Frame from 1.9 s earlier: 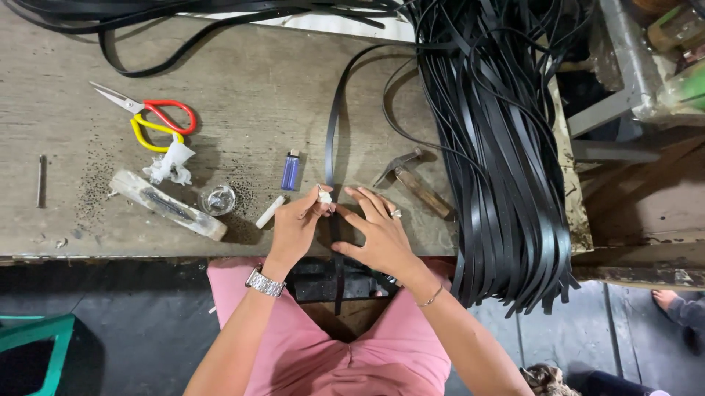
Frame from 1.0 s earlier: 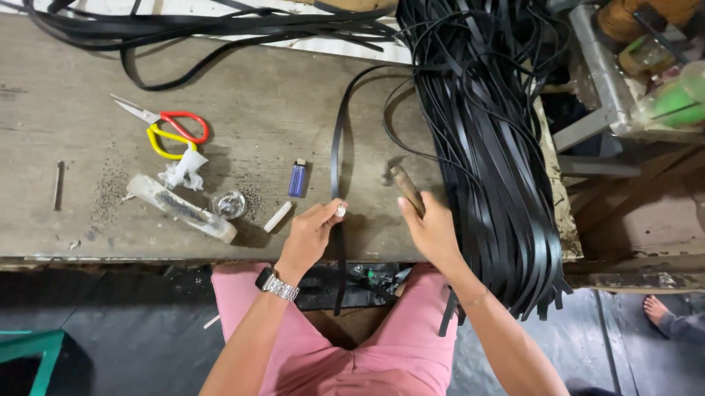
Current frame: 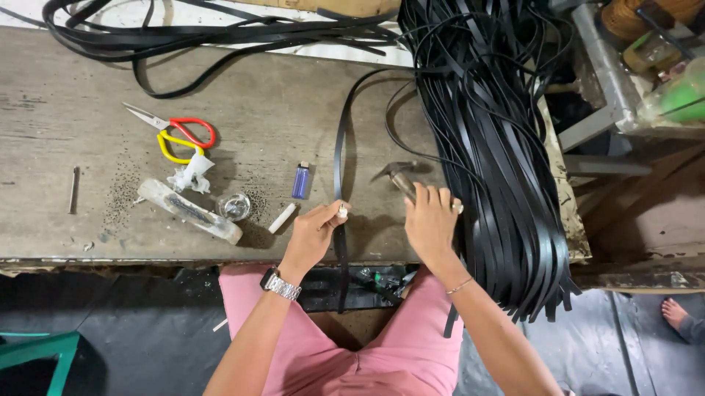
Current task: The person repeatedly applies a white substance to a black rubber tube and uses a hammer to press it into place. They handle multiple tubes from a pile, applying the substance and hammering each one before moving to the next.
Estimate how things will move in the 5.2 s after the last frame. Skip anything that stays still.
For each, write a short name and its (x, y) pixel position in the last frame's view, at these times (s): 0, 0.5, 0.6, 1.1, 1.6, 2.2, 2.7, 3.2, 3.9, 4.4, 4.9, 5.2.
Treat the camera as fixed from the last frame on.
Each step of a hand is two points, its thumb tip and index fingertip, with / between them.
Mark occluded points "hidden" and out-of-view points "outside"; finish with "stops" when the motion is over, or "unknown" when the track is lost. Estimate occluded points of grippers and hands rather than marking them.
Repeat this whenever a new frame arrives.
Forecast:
wooden-handled hammer: (408, 187) (412, 186) (412, 186) (412, 186) (412, 186) (412, 186) (412, 186) (412, 186) (412, 186) (413, 186) (392, 205) (388, 208)
metal punch with white wrapping: (343, 212) (311, 201) (312, 221) (337, 283) (317, 274) (352, 299) (318, 232) (340, 201) (344, 207) (352, 213) stops
left hand: (342, 218)/(345, 199) (313, 204)/(312, 191) (317, 226)/(318, 216) (342, 288)/(344, 280) (322, 279)/(327, 267) (357, 305)/(355, 297) (325, 238)/(327, 230) (346, 208)/(338, 192) (348, 214)/(346, 197) (351, 219)/(355, 203) stops
right hand: (404, 201)/(414, 185) (339, 238)/(343, 205) (341, 238)/(349, 203) (342, 235)/(349, 200) (365, 305)/(362, 302) (349, 238)/(352, 204) (347, 250)/(347, 208) (349, 252)/(349, 209) (347, 252)/(349, 207) (412, 196)/(424, 190) (396, 229)/(411, 226) (399, 230)/(413, 225)

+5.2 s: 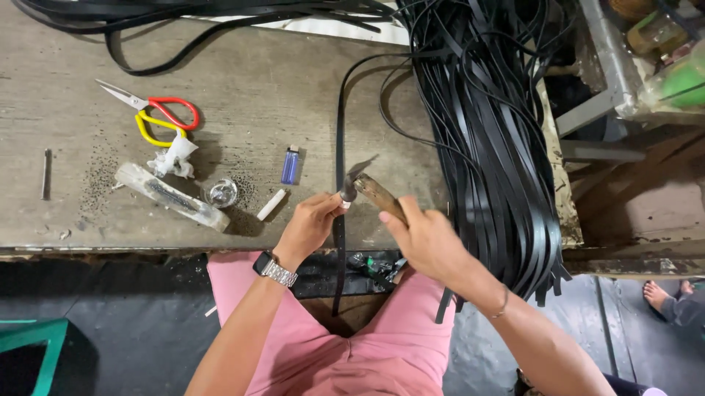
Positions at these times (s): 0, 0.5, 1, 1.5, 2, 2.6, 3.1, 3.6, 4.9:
wooden-handled hammer: (380, 196) (402, 171) (405, 177) stops
metal punch with white wrapping: (345, 204) (342, 200) (305, 217) (340, 278) (314, 272) (339, 283) (327, 244) (342, 206) (338, 200)
long black strap: (339, 112) (339, 110) (340, 114) (336, 116) (327, 120) (336, 129) (358, 125) (360, 120) (365, 130)
left hand: (339, 208)/(345, 194) (344, 208)/(346, 191) (310, 221)/(319, 213) (344, 280)/(349, 271) (321, 276)/(329, 268) (347, 287)/(353, 273) (332, 247)/(338, 230) (341, 212)/(343, 195) (336, 166)/(326, 188)
right hand: (392, 219)/(406, 213) (387, 198)/(388, 179) (341, 227)/(345, 196) (347, 223)/(347, 200) (343, 282)/(326, 277) (365, 226)/(344, 212) (386, 229)/(372, 206) (384, 238)/(381, 217) (424, 211)/(416, 204)

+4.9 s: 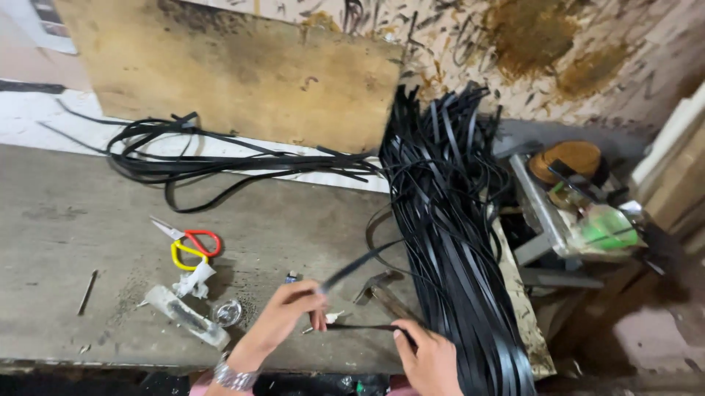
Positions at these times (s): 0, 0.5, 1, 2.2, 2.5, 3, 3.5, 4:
long black strap: (350, 267) (267, 247) (177, 206) hidden hidden hidden hidden hidden
long black strap: hidden hidden hidden hidden hidden hidden (424, 269) (406, 256)
left hand: (326, 297)/(317, 315) (276, 264)/(273, 260) (186, 215)/(180, 194) (384, 344)/(389, 344) (378, 344)/(383, 346) (377, 345)/(383, 345) (401, 371)/(400, 378) (358, 357)/(364, 363)
right hand: (398, 334)/(392, 327) (405, 313)/(406, 307) (379, 247)/(378, 244) (405, 356)/(404, 344) (494, 356)/(509, 347) (492, 355)/(497, 353) (405, 339)/(406, 330) (375, 321)/(372, 306)

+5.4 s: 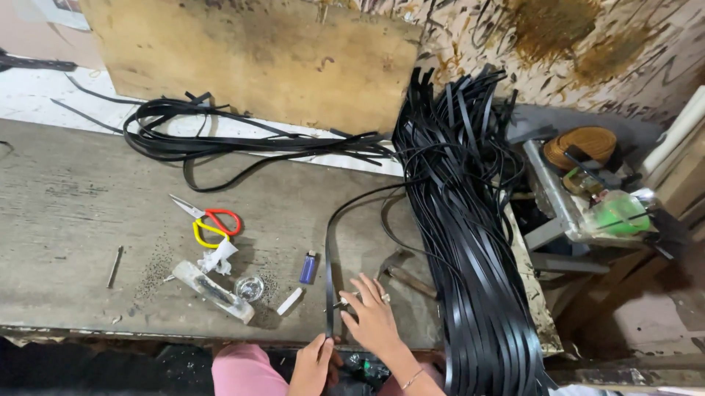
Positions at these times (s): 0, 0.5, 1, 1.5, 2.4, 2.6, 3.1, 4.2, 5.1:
metal punch with white wrapping: (345, 305) (362, 300) (369, 298) (374, 295) hidden hidden (331, 290) (333, 293) (331, 296)
long black strap: (331, 223) (334, 222) (316, 233) (341, 223) (340, 222) (338, 223) (340, 221) (342, 214) (342, 215)
left hand: (331, 338)/(339, 349) (339, 333)/(337, 324) (327, 328)/(332, 309) (346, 327)/(335, 343) (339, 323)/(346, 306) (336, 326)/(342, 310) (334, 292)/(329, 284) (336, 294)/(334, 288) (342, 298)/(331, 289)
right hand: (344, 309)/(343, 296) (364, 306)/(363, 299) (372, 303)/(371, 296) (376, 301)/(375, 293) (350, 312)/(342, 303) (358, 306)/(344, 301) (341, 327)/(343, 298) stops

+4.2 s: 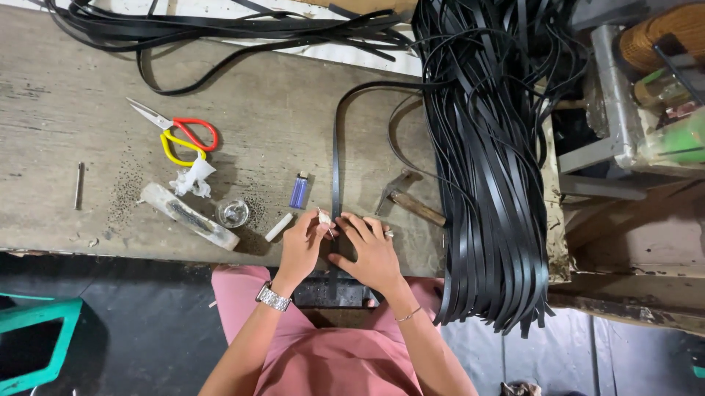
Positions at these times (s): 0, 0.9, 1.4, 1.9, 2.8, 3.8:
metal punch with white wrapping: (325, 219) (323, 222) (325, 218) (325, 220) (326, 221) (337, 232)
left hand: (327, 222)/(326, 214) (334, 226)/(323, 215) (334, 224)/(327, 214) (333, 225)/(329, 210) (334, 227)/(322, 212) (346, 237)/(344, 226)
right hand: (330, 256)/(336, 219) (330, 257)/(337, 221) (331, 257)/(339, 222) (331, 256)/(338, 221) (331, 256)/(338, 222) (407, 216)/(421, 195)

